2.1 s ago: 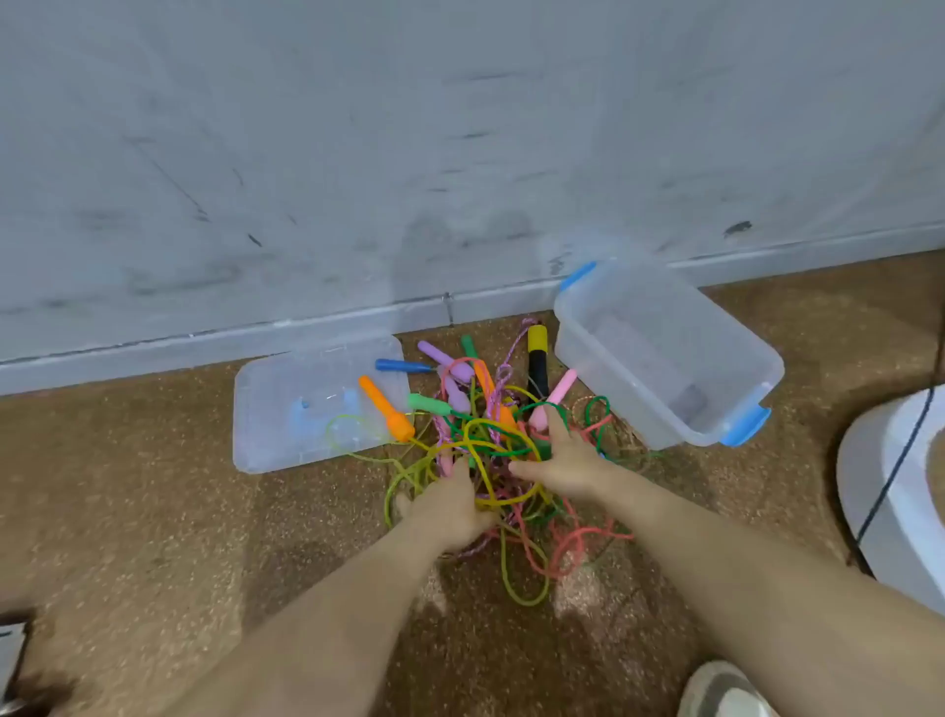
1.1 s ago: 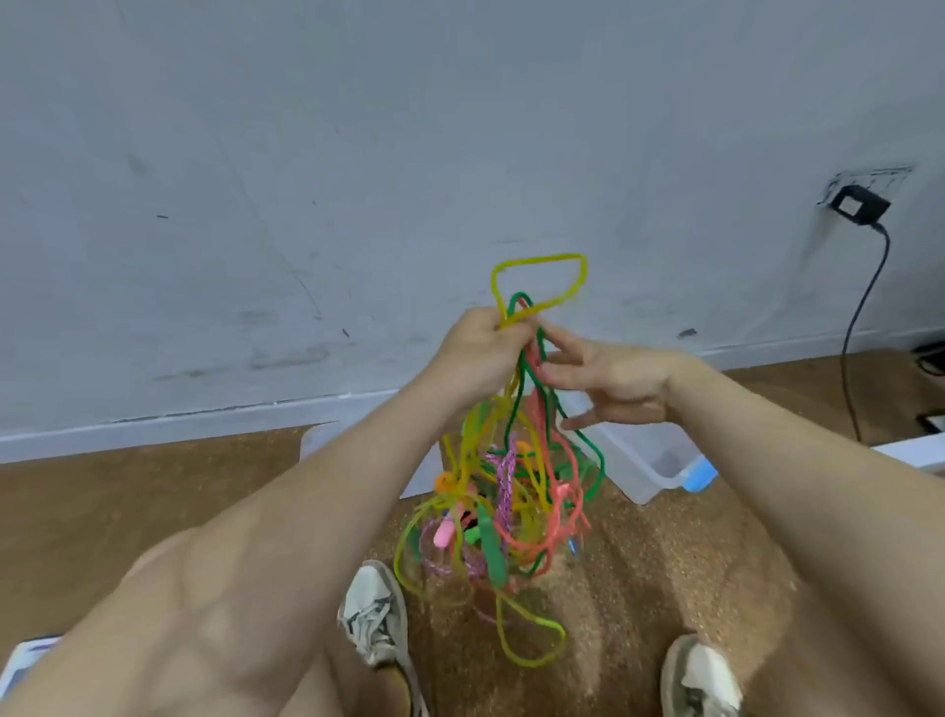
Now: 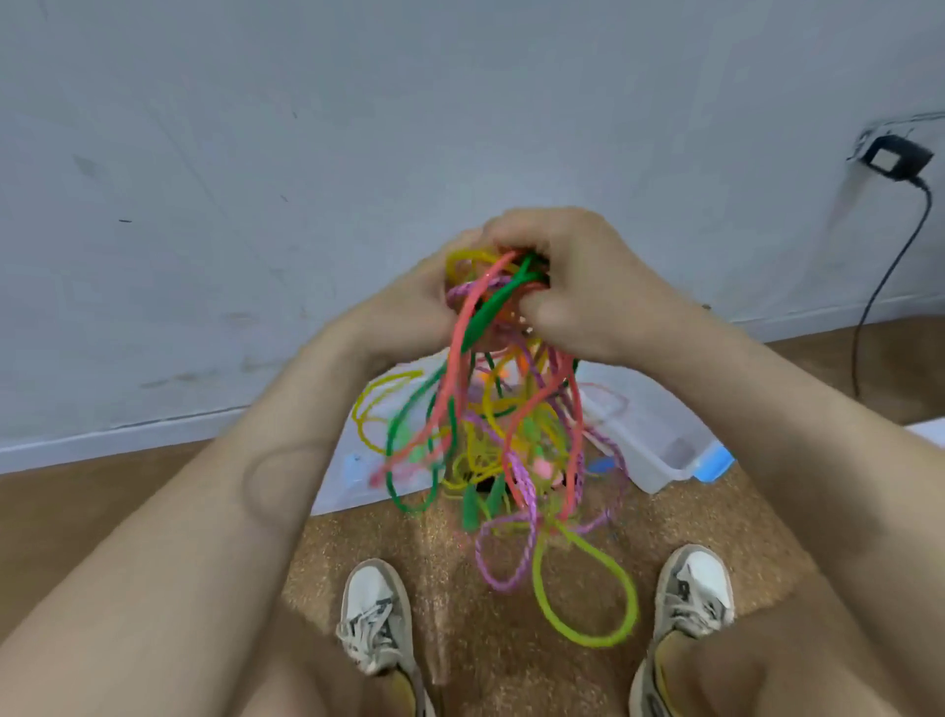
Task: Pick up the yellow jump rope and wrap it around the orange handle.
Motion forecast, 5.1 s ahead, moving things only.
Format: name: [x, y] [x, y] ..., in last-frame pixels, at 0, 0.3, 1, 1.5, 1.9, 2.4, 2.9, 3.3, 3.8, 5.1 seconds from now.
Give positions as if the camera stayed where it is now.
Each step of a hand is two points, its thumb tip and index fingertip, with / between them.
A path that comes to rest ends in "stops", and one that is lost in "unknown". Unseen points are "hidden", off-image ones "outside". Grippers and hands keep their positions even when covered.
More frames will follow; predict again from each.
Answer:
yellow jump rope with orange handles: [480, 407] [440, 299] [453, 356] [466, 333] [495, 359] [454, 342] [352, 296] [415, 360] [448, 375] [459, 390]
tangled bunch of colorful jump ropes: [502, 429] [488, 446] [481, 494] [487, 520] [487, 520] [496, 519] [483, 527] [447, 462] [468, 478] [478, 529]
left hand: [517, 349]/[529, 281] [446, 302]/[440, 264] [448, 355]/[451, 335] [400, 253]/[386, 227] [370, 376]/[391, 347] [385, 156]/[404, 223] [153, 95]/[149, 213] [332, 316]/[349, 302] [482, 324]/[476, 313] [462, 311]/[467, 344]
right hand: [510, 298]/[479, 292] [519, 379]/[493, 313] [459, 373]/[456, 381] [457, 348]/[462, 370] [465, 279]/[443, 283] [461, 434]/[443, 416] [459, 456]/[472, 446] [450, 315]/[444, 320] [512, 317]/[489, 268] [470, 157]/[455, 169]

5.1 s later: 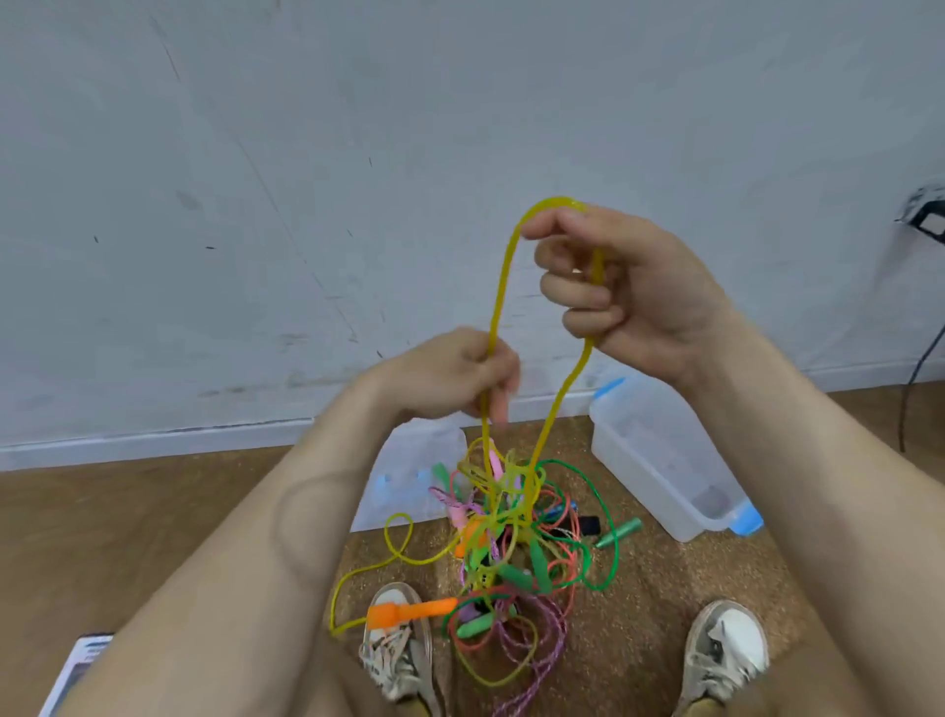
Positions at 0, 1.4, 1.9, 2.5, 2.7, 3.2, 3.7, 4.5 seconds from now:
yellow jump rope with orange handles: [517, 429] [506, 416] [495, 324] [560, 338] [572, 342] [598, 356] [484, 346] [513, 373]
tangled bunch of colorful jump ropes: [524, 562] [529, 575] [528, 556] [566, 517] [575, 541] [583, 559] [583, 576] [538, 538]
left hand: [519, 353]/[521, 384] [536, 351]/[519, 369] [303, 213]/[328, 230] [565, 407]/[574, 365] [594, 376]/[598, 357] [585, 371]/[571, 229] [426, 231]/[439, 222] [526, 302]/[534, 323]
right hand: [548, 227]/[534, 236] [528, 342]/[530, 328] [522, 401]/[529, 417] [575, 239]/[560, 269] [578, 241]/[572, 273] [560, 277]/[570, 317] [550, 382]/[553, 430] [565, 277]/[548, 270]

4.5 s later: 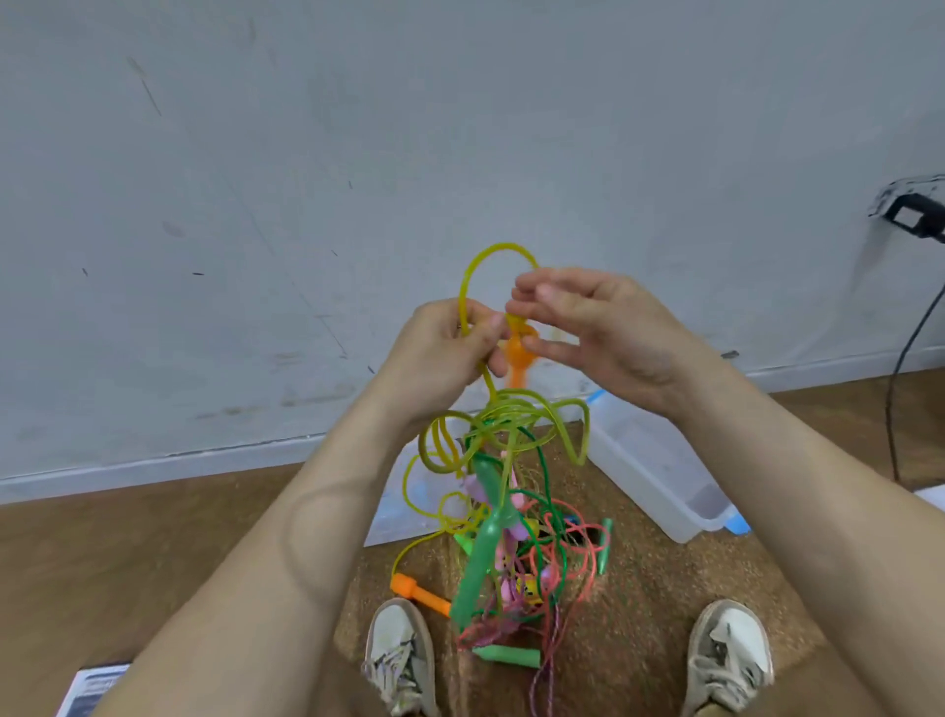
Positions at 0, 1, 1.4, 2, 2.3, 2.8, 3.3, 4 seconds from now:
yellow jump rope with orange handles: [490, 384] [412, 372] [398, 374] [399, 384] [451, 392] [414, 382] [511, 418] [466, 375]
tangled bunch of colorful jump ropes: [520, 547] [525, 576] [533, 575] [518, 538] [518, 562] [521, 588] [536, 599] [536, 599]
left hand: [501, 315]/[509, 335] [356, 282]/[332, 272] [357, 268]/[324, 248] [388, 304]/[354, 263] [480, 312]/[456, 350] [341, 261]/[338, 308] [534, 358]/[552, 393] [406, 250]/[437, 285]
right hand: [535, 289]/[519, 283] [482, 504]/[481, 506] [471, 462]/[481, 480] [494, 315]/[467, 311] [470, 338]/[476, 335] [499, 359]/[503, 381] [563, 229]/[542, 253] [480, 420]/[492, 377]

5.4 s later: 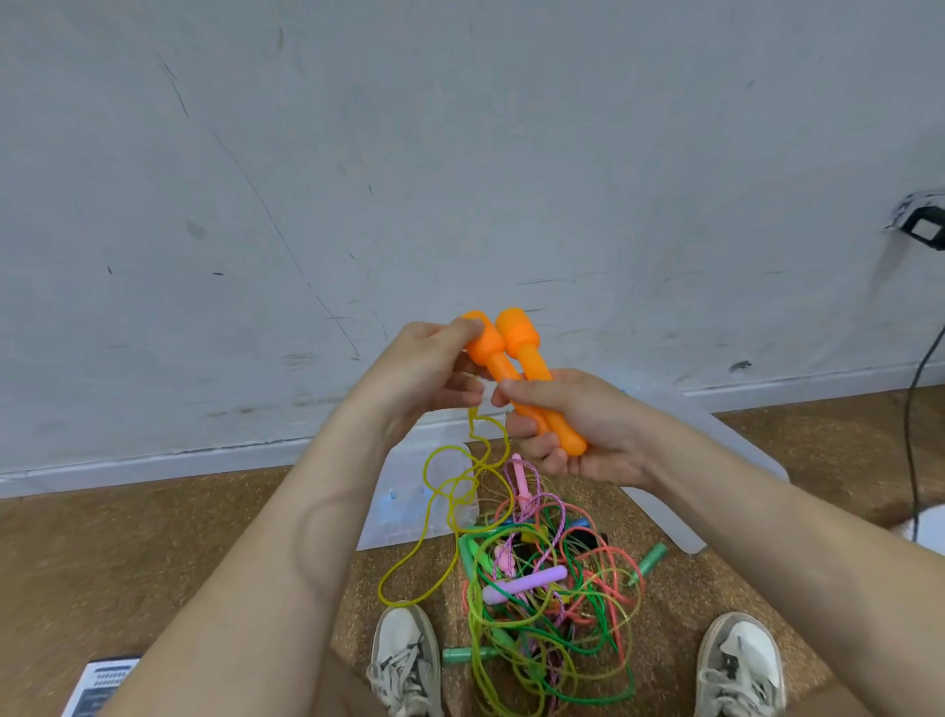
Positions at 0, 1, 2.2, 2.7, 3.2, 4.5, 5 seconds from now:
yellow jump rope with orange handles: [509, 377] [485, 381] [496, 353] [516, 504] [550, 355] [505, 391] [538, 459]
left hand: [482, 321]/[495, 357] [474, 289]/[490, 305] [520, 406]/[551, 371] [555, 466]/[511, 464] [526, 379]/[534, 385] [505, 368]/[504, 361] [519, 426]/[527, 415]
right hand: [496, 386]/[496, 401] [482, 405]/[497, 445] [527, 395]/[543, 368] [532, 533]/[571, 507] [559, 403]/[581, 423] [502, 421]/[533, 379] [538, 470]/[554, 434]

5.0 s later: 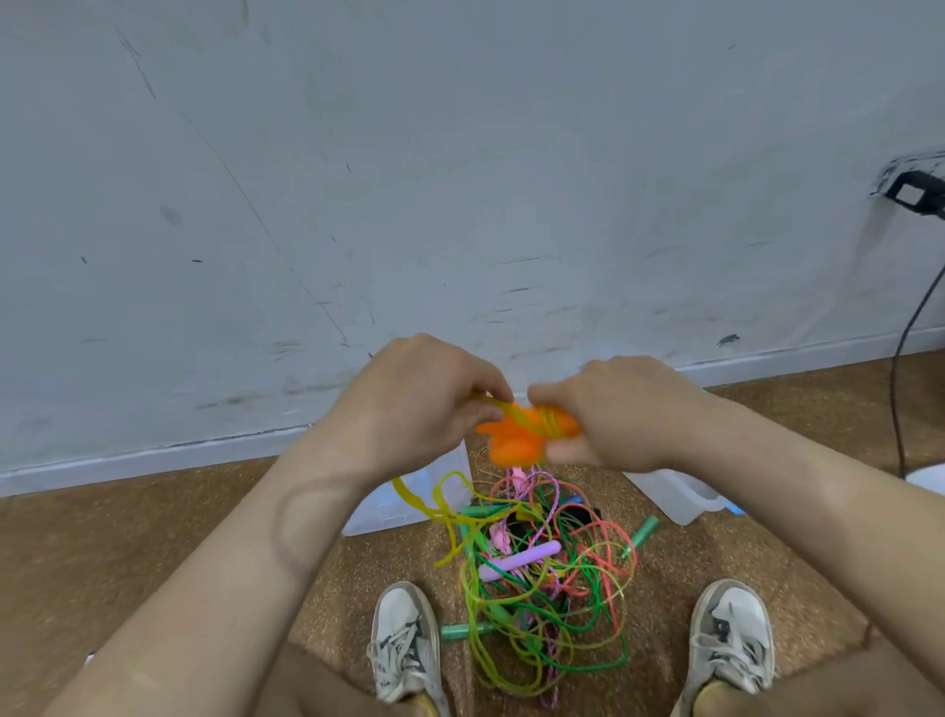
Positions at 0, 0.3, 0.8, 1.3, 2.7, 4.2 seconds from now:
yellow jump rope with orange handles: [524, 432] [500, 482] [525, 351] [560, 317] [509, 434] [508, 323]
left hand: [504, 399]/[512, 388] [498, 433]/[508, 435] [520, 375]/[531, 378] [526, 364]/[510, 371] [523, 372]/[512, 415] [524, 390]/[549, 374]
right hand: [524, 442]/[540, 406] [530, 498]/[534, 451] [549, 349]/[549, 397] [562, 344]/[585, 328] [520, 445]/[517, 386] [515, 294]/[513, 334]

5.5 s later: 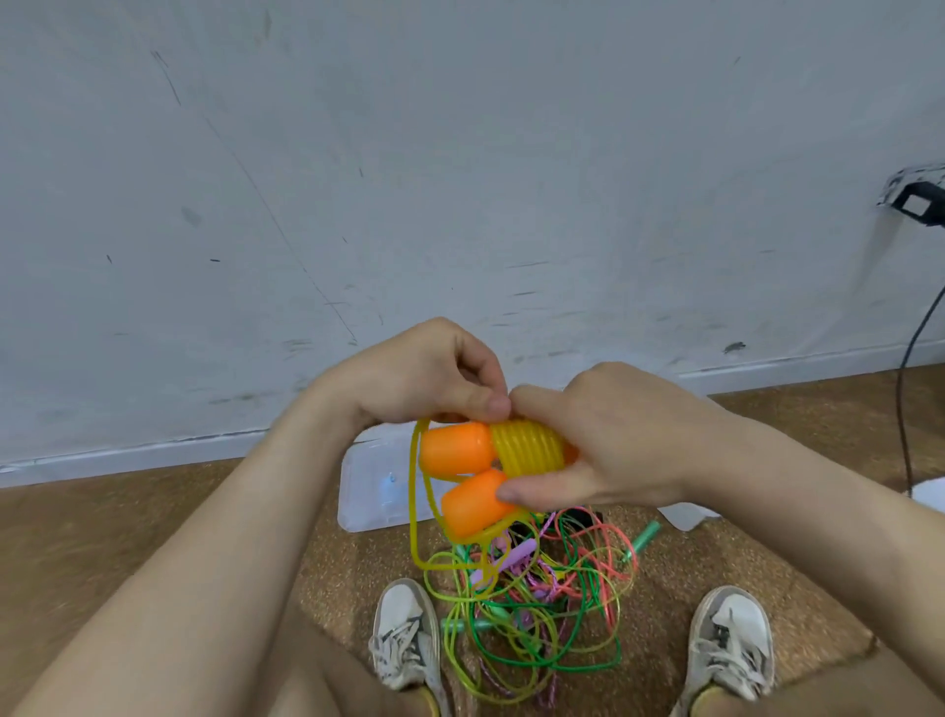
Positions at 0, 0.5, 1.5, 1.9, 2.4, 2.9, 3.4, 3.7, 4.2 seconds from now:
yellow jump rope with orange handles: [495, 466] [545, 322] [543, 304] [532, 282] [540, 443] [522, 340] [542, 301] [529, 304] [548, 455]
left hand: [526, 428]/[510, 416] [557, 368]/[559, 336] [499, 330]/[519, 271] [505, 323]/[516, 354] [494, 441]/[489, 457] [486, 312]/[497, 324] [495, 299]/[499, 315] [505, 311]/[500, 302] [488, 450]/[478, 459]
right hand: [505, 490]/[504, 420] [573, 260]/[555, 310] [534, 308]/[526, 286] [569, 265]/[519, 254] [555, 432]/[507, 420] [524, 350]/[519, 307] [551, 306]/[557, 275] [559, 305]/[526, 279] [562, 456]/[509, 438]

